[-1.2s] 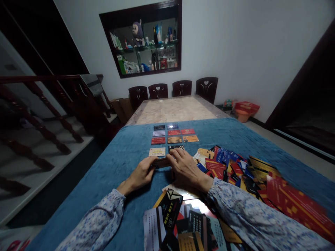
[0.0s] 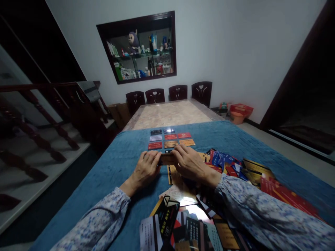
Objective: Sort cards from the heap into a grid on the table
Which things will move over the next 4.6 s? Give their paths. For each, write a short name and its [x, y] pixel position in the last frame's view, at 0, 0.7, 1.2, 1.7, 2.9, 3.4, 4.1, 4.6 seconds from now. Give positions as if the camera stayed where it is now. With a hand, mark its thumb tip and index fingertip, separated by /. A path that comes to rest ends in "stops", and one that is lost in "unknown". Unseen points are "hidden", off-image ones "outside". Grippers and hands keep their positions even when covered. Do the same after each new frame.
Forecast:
gold card with dark patterned end: [168, 160] [184, 144] stops
left hand: [160, 164]/[163, 154] [178, 151]/[180, 144] [182, 147]/[183, 144] [183, 146]/[181, 144] [182, 146]/[183, 145] [182, 148]/[184, 145] [174, 166]/[179, 163] [168, 175]/[181, 167]
right hand: [175, 158]/[172, 155] [193, 149]/[190, 146] [195, 145]/[192, 143] [194, 145]/[191, 142] [194, 145]/[191, 142] [193, 145]/[190, 141] [193, 154]/[190, 153] [184, 164]/[182, 164]

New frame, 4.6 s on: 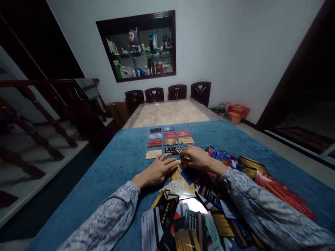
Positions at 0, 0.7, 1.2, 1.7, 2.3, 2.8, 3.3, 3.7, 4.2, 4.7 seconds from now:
blue card: [188, 176] [187, 174] [178, 170] [175, 171] [175, 172] [173, 167] [173, 166] [173, 164] [171, 161] [171, 159]
left hand: [168, 171]/[180, 163] [171, 179]/[184, 174] [167, 176]/[176, 171] [170, 179]/[169, 175] [167, 175]/[167, 179] [163, 169]/[164, 174] [163, 169]/[166, 170] [164, 167]/[168, 167] [160, 162]/[163, 160] [161, 161]/[165, 155]
right hand: [183, 160]/[181, 161] [192, 167]/[185, 164] [188, 172]/[180, 168] [183, 174]/[177, 168] [185, 170]/[179, 170] [187, 167]/[182, 167] [186, 167]/[181, 166] [185, 166]/[177, 162] [179, 163]/[174, 155] [181, 159]/[174, 154]

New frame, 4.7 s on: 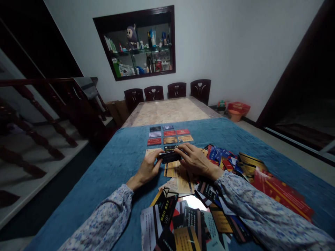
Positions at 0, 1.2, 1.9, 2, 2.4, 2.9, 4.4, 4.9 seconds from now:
blue card: [170, 157] [167, 128] [167, 122] [168, 123] [168, 123] [168, 124] [171, 127] [171, 127]
left hand: [160, 160]/[165, 153] [162, 140]/[165, 131] [164, 130]/[164, 127] [164, 130]/[164, 127] [163, 131]/[164, 129] [163, 131]/[164, 128] [163, 130]/[165, 126] [172, 137]/[174, 131]
right hand: [180, 157]/[173, 152] [177, 138]/[171, 131] [173, 129]/[171, 127] [173, 130]/[171, 127] [173, 130]/[171, 128] [173, 129]/[171, 128] [181, 126]/[176, 122] [196, 131]/[189, 130]

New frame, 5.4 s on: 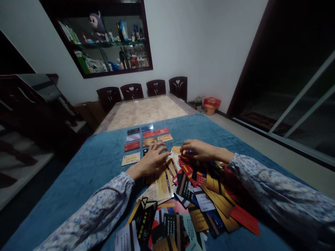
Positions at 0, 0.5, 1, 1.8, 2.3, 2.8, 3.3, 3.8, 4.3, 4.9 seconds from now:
black card with stripe and white lettering: [185, 188] [185, 188] [176, 182] [174, 185] [165, 178] [162, 177] [161, 177] [159, 169] [157, 166] [150, 163]
left hand: [165, 162]/[171, 157] [181, 174]/[177, 178] [170, 168]/[166, 173] [162, 186]/[177, 180] [162, 192]/[168, 179] [158, 190]/[160, 179] [155, 186]/[156, 186] [149, 171]/[151, 177] [148, 172]/[153, 174] [146, 167]/[147, 167]
right hand: [185, 155]/[180, 155] [182, 161]/[180, 163] [177, 166]/[173, 168] [173, 170]/[167, 170] [172, 170]/[162, 173] [171, 177]/[168, 175] [169, 178]/[166, 176] [170, 167]/[170, 171] [168, 162]/[166, 164] [154, 157]/[150, 158]

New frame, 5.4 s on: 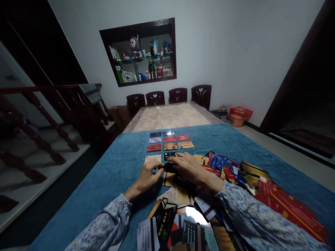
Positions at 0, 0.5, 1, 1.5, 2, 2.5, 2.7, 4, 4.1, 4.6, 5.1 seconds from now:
black card with stripe and white lettering: [170, 167] [166, 170] [165, 167] [165, 166] [166, 163] [162, 154] [158, 147] [155, 132] stops
left hand: [162, 169]/[164, 170] [160, 175]/[162, 177] [159, 170]/[162, 168] [159, 168]/[162, 166] [159, 167]/[164, 157] [155, 161]/[160, 147] [152, 155]/[157, 143] [152, 137]/[153, 135] stops
right hand: [173, 166]/[168, 162] [176, 168]/[170, 168] [174, 168]/[168, 162] [176, 163]/[170, 160] [176, 161]/[171, 159] [173, 157]/[165, 149] [169, 152]/[162, 144] [161, 136]/[159, 133] stops

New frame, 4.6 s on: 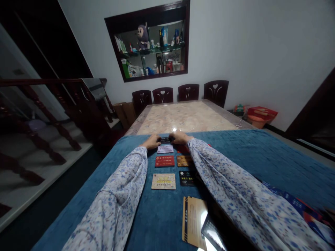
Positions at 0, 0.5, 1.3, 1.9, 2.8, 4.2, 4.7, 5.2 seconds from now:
gold card with black stripe: [195, 220] [195, 220] [195, 220] [195, 220] [192, 228] [179, 220] [176, 206] [176, 204]
left hand: [160, 144]/[162, 141] [159, 144]/[162, 139] [158, 143]/[161, 138] [167, 161]/[172, 156] outside/[202, 223] [172, 243]/[168, 244] [165, 215]/[170, 218] [163, 209]/[169, 210]
right hand: [173, 143]/[169, 139] [172, 143]/[169, 139] [179, 139]/[177, 138] [192, 159]/[190, 161] [195, 207]/[192, 205] [191, 232]/[189, 221] [190, 199]/[184, 199] [191, 204]/[188, 205]

